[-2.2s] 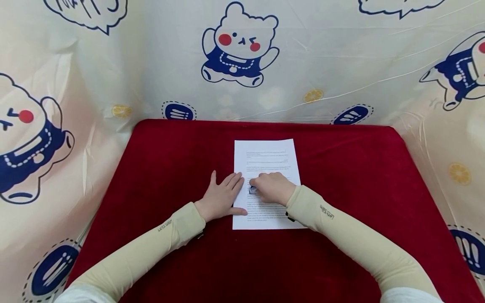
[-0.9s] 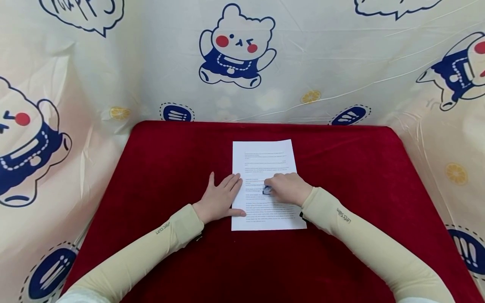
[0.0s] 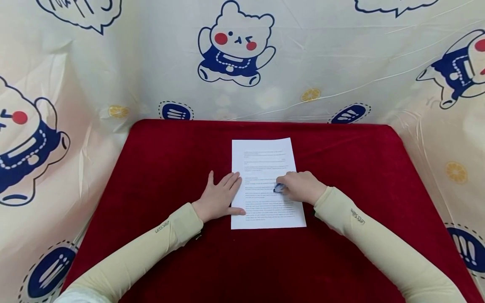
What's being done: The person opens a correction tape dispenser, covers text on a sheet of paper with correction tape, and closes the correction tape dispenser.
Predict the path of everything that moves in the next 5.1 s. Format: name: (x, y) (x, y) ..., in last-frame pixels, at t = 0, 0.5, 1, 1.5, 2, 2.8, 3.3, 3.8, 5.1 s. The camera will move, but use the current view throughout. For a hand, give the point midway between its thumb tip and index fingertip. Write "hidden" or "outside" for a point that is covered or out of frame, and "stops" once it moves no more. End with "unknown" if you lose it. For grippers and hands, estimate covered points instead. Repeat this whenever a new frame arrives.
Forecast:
blue correction tape dispenser: (280, 189) (286, 188) (292, 187) (296, 187) (299, 187) (291, 186) (268, 190) (252, 192) (250, 193)
right hand: (275, 189) (282, 189) (287, 189) (292, 190) (293, 189) (283, 190) (262, 194) (246, 195) (245, 193)

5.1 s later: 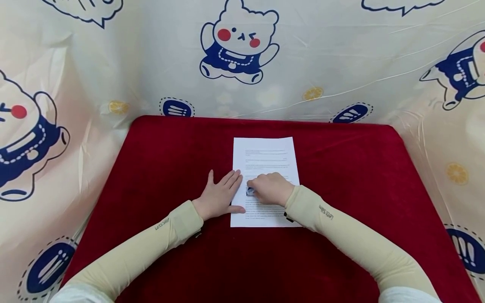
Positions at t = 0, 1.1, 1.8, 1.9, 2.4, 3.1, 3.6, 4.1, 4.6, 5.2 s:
blue correction tape dispenser: (251, 191) (265, 190) (276, 191) (278, 191) (286, 191) (296, 190) (298, 190) (294, 188) (273, 194) (254, 197)
right hand: (245, 191) (262, 192) (274, 193) (275, 193) (282, 192) (292, 193) (293, 193) (288, 192) (268, 196) (249, 200)

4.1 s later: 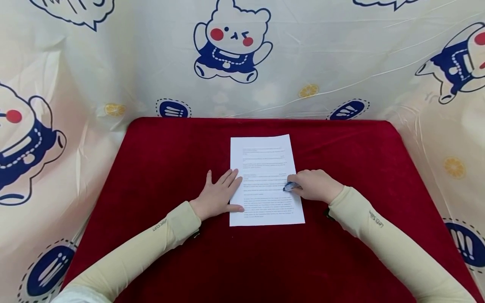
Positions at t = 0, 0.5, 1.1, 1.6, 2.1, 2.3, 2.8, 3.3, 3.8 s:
blue correction tape dispenser: (291, 186) (270, 192) (251, 196) (248, 196) (247, 196) (247, 196) (252, 196) (257, 196) (265, 196)
right hand: (285, 190) (266, 195) (247, 199) (242, 199) (241, 197) (242, 197) (247, 197) (254, 197) (261, 197)

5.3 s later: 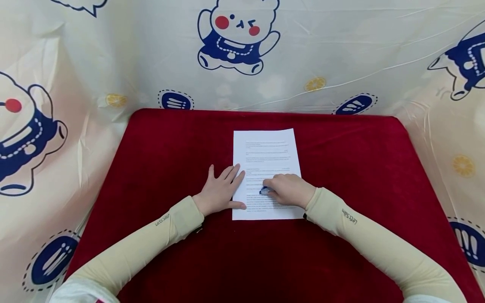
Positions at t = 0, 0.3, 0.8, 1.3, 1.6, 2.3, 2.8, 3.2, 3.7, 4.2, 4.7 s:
blue correction tape dispenser: (265, 190) (268, 191) (274, 190) (279, 190) (284, 190) (291, 190) (298, 189) (302, 190) (302, 189) (285, 188) (269, 195)
right hand: (261, 193) (264, 193) (271, 193) (278, 193) (282, 193) (288, 192) (295, 193) (297, 192) (297, 191) (281, 193) (264, 198)

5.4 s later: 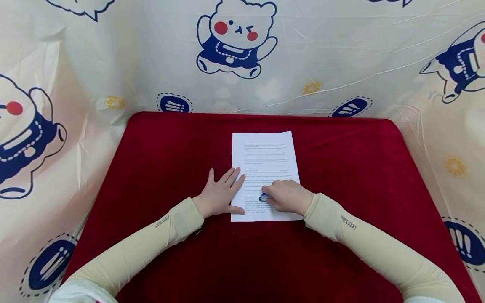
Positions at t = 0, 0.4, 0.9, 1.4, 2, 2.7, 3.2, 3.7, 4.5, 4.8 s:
blue correction tape dispenser: (264, 197) (264, 196) (264, 197) (267, 197) (275, 197) (287, 197) (296, 196) (301, 197) (286, 190) (272, 196)
right hand: (260, 199) (260, 199) (262, 199) (264, 199) (273, 199) (284, 198) (292, 198) (296, 198) (281, 195) (269, 201)

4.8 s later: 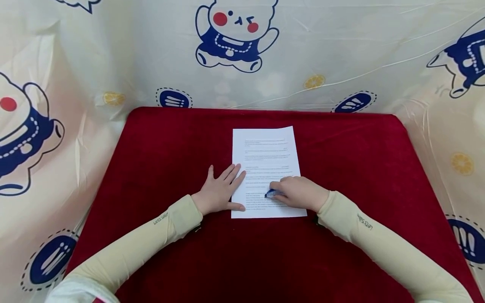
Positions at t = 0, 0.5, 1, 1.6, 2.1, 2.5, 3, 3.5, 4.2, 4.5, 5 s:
blue correction tape dispenser: (272, 193) (261, 193) (251, 196) (250, 196) (253, 196) (257, 196) (262, 195) (269, 196) (278, 196) (282, 195) (290, 195)
right hand: (269, 197) (257, 198) (247, 199) (246, 198) (248, 198) (253, 198) (260, 198) (266, 199) (275, 199) (280, 199) (286, 199)

